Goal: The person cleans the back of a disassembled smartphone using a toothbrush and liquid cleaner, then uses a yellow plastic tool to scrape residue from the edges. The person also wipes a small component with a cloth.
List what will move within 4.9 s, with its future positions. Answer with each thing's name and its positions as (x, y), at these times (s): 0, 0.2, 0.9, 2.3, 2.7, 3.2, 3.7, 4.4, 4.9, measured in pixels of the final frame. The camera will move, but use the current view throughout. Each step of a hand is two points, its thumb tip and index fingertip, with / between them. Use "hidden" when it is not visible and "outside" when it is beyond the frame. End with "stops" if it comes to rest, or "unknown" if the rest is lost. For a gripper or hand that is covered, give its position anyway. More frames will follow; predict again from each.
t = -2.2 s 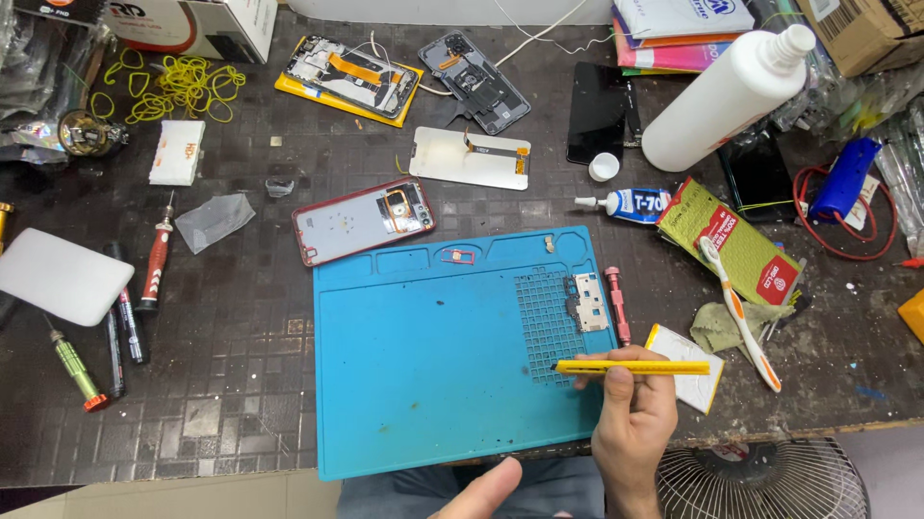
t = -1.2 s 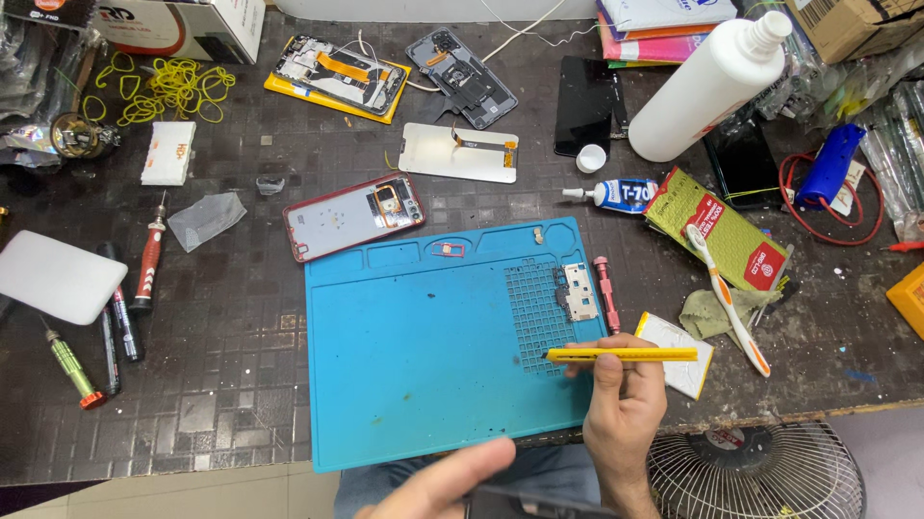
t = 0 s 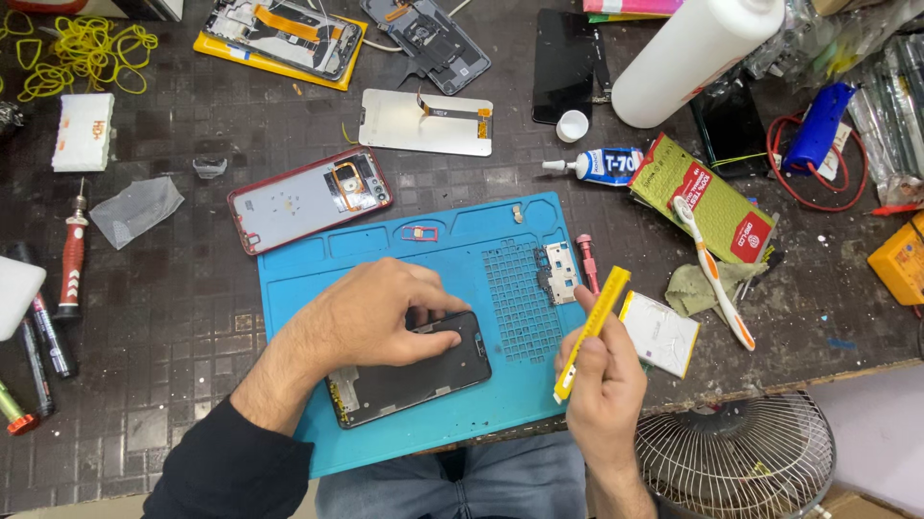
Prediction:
yellow utility knife: (592, 332) (565, 323) (611, 247) stops
orange and white toothbrush: (713, 272) (713, 272) (730, 261) (557, 385) (557, 390) (559, 398) (557, 394) (556, 375) (554, 375)
right hand: (585, 334)/(583, 297) (572, 322)/(584, 275) (707, 241)/(722, 217) (522, 390)/(472, 346) (525, 392)/(473, 349) (530, 400)/(473, 351) (529, 395)/(477, 351) (531, 388)/(482, 352) (532, 385)/(485, 347)

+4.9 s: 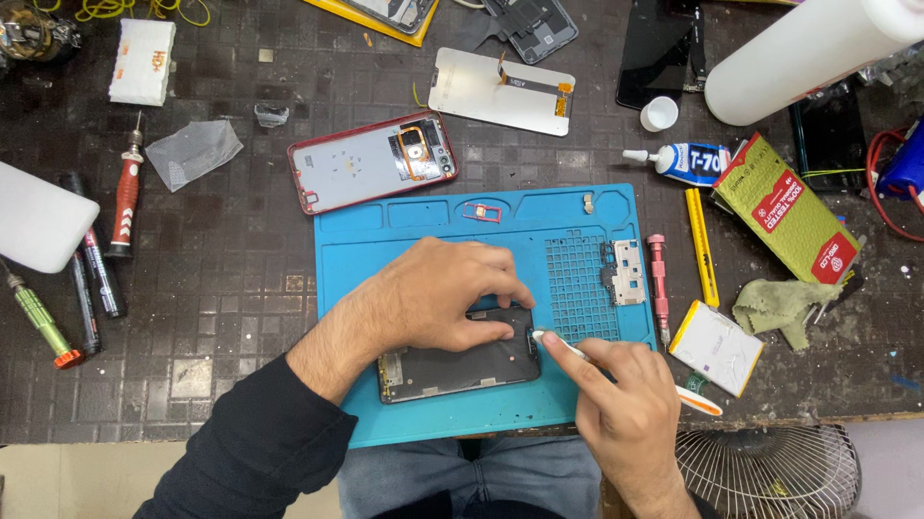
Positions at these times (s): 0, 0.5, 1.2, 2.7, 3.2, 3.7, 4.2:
disassembled black phone body: (459, 355) (459, 354) (458, 355) (459, 354) (470, 350) (439, 359) (450, 351)
orange and white toothbrush: (628, 372) (635, 380) (642, 406) (830, 293) (812, 296) stops
tiny phone component: (588, 202) (588, 202) (588, 202) (588, 202) (588, 202) (587, 202) (611, 283)
left hand: (508, 335)/(524, 308) (507, 335)/(525, 308) (506, 335)/(524, 308) (509, 380)/(522, 305) (508, 380)/(525, 304) (497, 319)/(530, 323) (524, 315)/(531, 276)
right hand: (591, 376)/(551, 332) (595, 373)/(571, 332) (596, 401)/(569, 359) (796, 272)/(788, 245) (655, 238)/(668, 219) (587, 205)/(601, 204) (603, 275)/(634, 269)

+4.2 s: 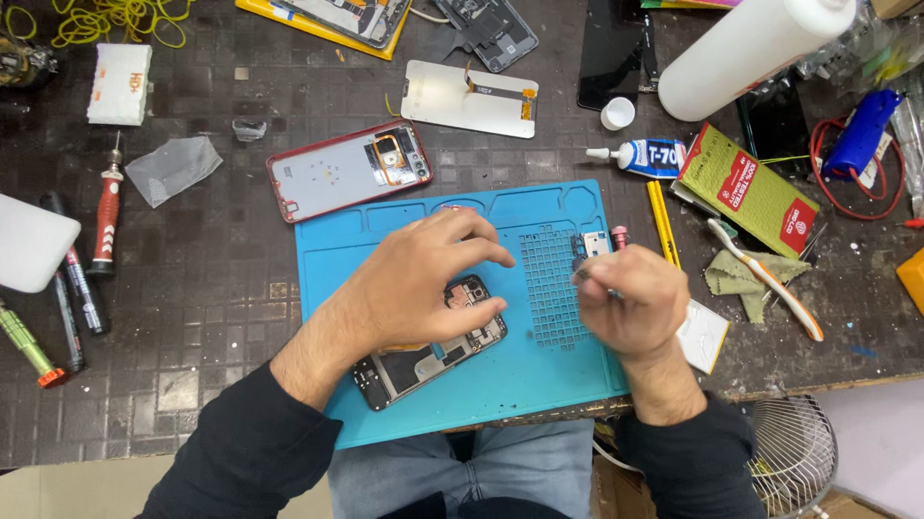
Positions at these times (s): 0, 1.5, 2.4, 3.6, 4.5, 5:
olive green cloth: (749, 278) (749, 278) (762, 264) (555, 319) (548, 322) (561, 327)
tiny phone component: (580, 272) (472, 266) (520, 295) (531, 291) (540, 299) (538, 302)
left hand: (499, 308)/(503, 270) (462, 263)/(467, 257) (506, 304)/(511, 298) (517, 304)/(525, 292) stops
right hand: (573, 265)/(600, 257) (779, 221)/(792, 226) (851, 260)/(844, 257) (547, 304)/(549, 291) (549, 313)/(560, 297) (530, 312)/(548, 306)

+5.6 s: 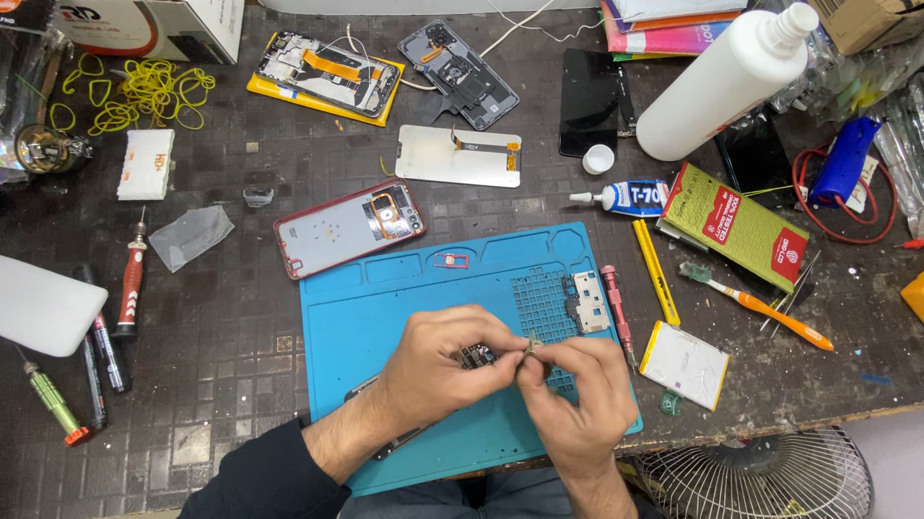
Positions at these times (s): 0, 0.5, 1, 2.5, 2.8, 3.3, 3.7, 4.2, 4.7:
olive green cloth: (541, 368) (522, 392) (508, 396) (514, 397) (528, 397) (539, 379) (533, 373) (531, 384) (530, 383)
tiny phone component: (530, 346) (532, 359) (528, 351) (529, 367) (542, 366) (533, 340) (534, 347) (529, 352) (535, 359)
left hand: (513, 362)/(520, 346) (520, 379)/(523, 361) (514, 369)/(519, 350) (515, 384)/(517, 370) (520, 382)/(527, 366) (517, 344)/(525, 342) (520, 350)/(528, 347) (521, 355)/(527, 355) (522, 356)/(529, 358)
right hand: (530, 352)/(548, 349) (540, 366)/(531, 361) (530, 359)/(538, 354) (536, 367)/(540, 363) (557, 364)/(539, 370) (558, 357)/(567, 350) (546, 352)/(556, 344) (532, 355)/(541, 349) (538, 360)/(547, 364)

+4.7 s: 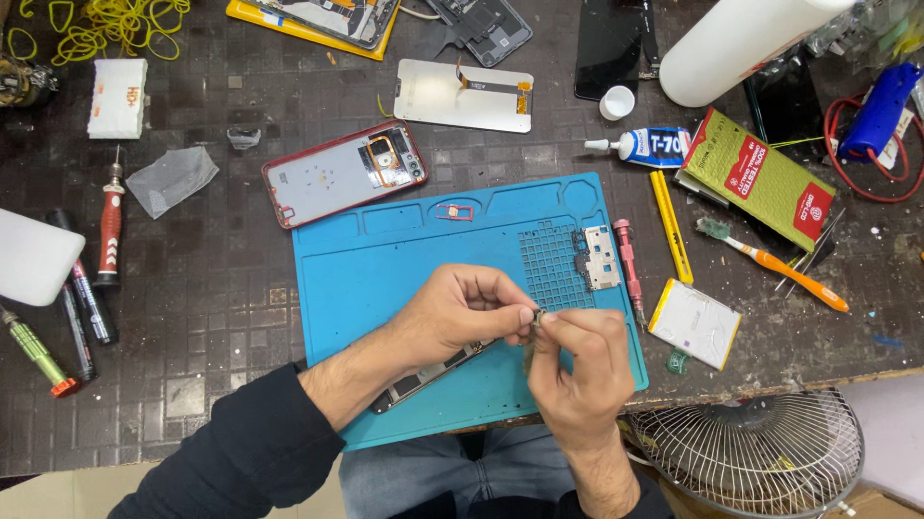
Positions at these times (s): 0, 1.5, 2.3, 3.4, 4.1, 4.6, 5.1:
left hand: (522, 313)/(530, 314) (519, 300)/(531, 291) (516, 301)/(520, 262) (518, 313)/(495, 287) (514, 311)/(482, 284) stops
right hand: (539, 317)/(550, 322) (566, 302)/(565, 290) (540, 315)/(539, 305) (538, 327)/(541, 317) stops

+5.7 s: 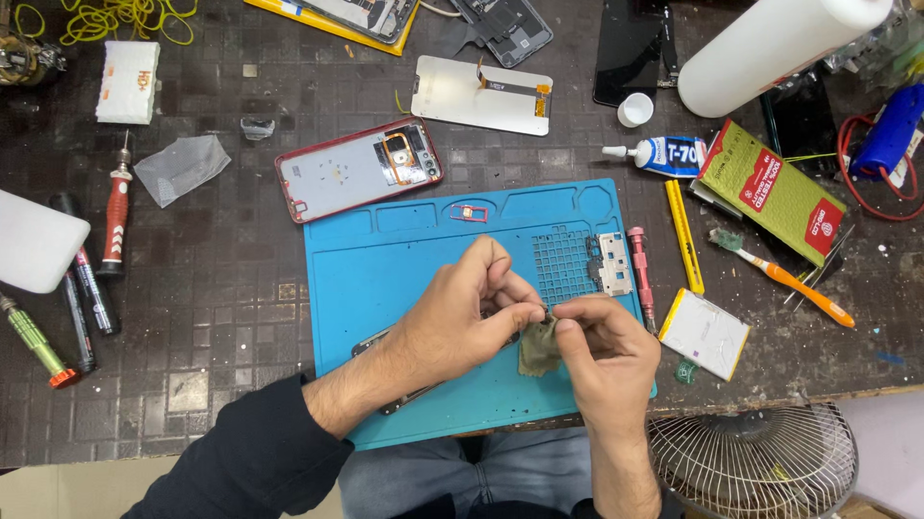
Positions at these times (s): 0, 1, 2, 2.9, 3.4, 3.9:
right hand: (563, 322)/(561, 313) (553, 322)/(563, 304) (547, 327)/(567, 320) (545, 332)/(576, 330) (546, 333)/(583, 336) (550, 324)/(585, 323)

